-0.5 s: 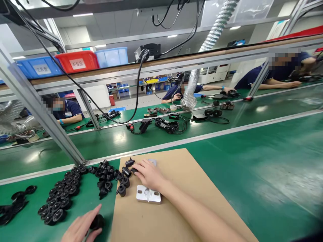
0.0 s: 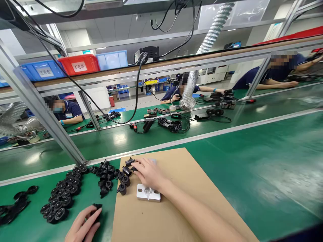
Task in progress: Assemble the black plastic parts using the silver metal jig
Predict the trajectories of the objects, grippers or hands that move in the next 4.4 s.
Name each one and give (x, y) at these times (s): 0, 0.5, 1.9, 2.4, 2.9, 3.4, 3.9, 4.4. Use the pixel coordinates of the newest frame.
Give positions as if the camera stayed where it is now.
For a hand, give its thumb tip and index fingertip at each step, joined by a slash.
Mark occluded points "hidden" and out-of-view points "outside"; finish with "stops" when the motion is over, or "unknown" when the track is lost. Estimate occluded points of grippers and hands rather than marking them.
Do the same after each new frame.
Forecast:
black plastic cylindrical part: (95, 213) (122, 213) hidden (204, 159) stops
black plastic cylindrical part: (134, 169) (134, 169) (134, 169) (136, 171) (149, 174) (147, 188) (148, 188) (147, 183)
left hand: (95, 220)/(101, 208) (116, 209)/(120, 199) (143, 202)/(150, 187) (143, 204)/(149, 188) (143, 203)/(145, 184) (142, 199)/(143, 181) (142, 195)/(141, 179) (142, 193)/(141, 178)
right hand: (136, 172)/(131, 167) (123, 221)/(123, 202) (186, 153)/(188, 151) (137, 169)/(134, 170) (146, 164)/(151, 169) (140, 181)/(151, 181) (142, 184)/(146, 181) (148, 190)/(142, 182)

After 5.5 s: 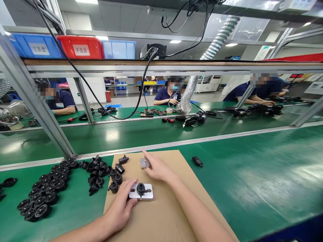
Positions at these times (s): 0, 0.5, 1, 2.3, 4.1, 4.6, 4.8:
small square silver block: (145, 163) (151, 169) (141, 182) (141, 182) hidden hidden hidden
left hand: (133, 197)/(137, 180) (131, 192)/(135, 177) (132, 191)/(134, 175) (134, 192)/(131, 171) unknown
right hand: (148, 169)/(142, 149) (154, 176)/(145, 157) (148, 189)/(133, 177) (139, 193)/(137, 179) (138, 188)/(139, 182) (139, 200)/(146, 190) (142, 192)/(143, 188)

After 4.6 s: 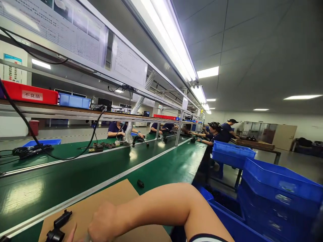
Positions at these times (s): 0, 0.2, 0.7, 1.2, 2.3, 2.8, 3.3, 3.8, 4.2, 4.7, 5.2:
black plastic cylindrical part: hidden hidden hidden hidden hidden outside (109, 194) (135, 179) stops
black plastic cylindrical part: (62, 220) (62, 220) (62, 220) (62, 220) (62, 220) (62, 220) (62, 220) (62, 220) (62, 220) (85, 204) (92, 226)
small square silver block: hidden hidden outside outside outside (98, 220) (98, 220) (98, 220) (98, 220) (98, 220) hidden
right hand: outside/(99, 237) outside/(94, 238) (97, 238)/(92, 237) outside/(93, 238) outside/(95, 240) (92, 241)/(91, 231) (112, 191)/(110, 192) (130, 176)/(132, 176) (73, 212)/(76, 210) (87, 195)/(89, 200) (96, 213)/(95, 218)

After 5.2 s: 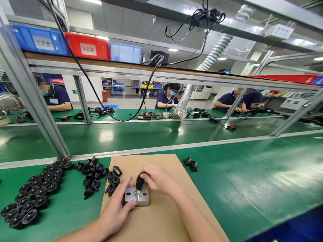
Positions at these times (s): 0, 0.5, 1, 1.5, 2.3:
black plastic cylindrical part: (140, 182) (138, 188) (138, 188) (137, 186) (138, 195)
right hand: (143, 174)/(142, 178) (140, 181)/(139, 185) (141, 181)/(134, 183) (140, 192)/(133, 184) (148, 184)/(143, 171)

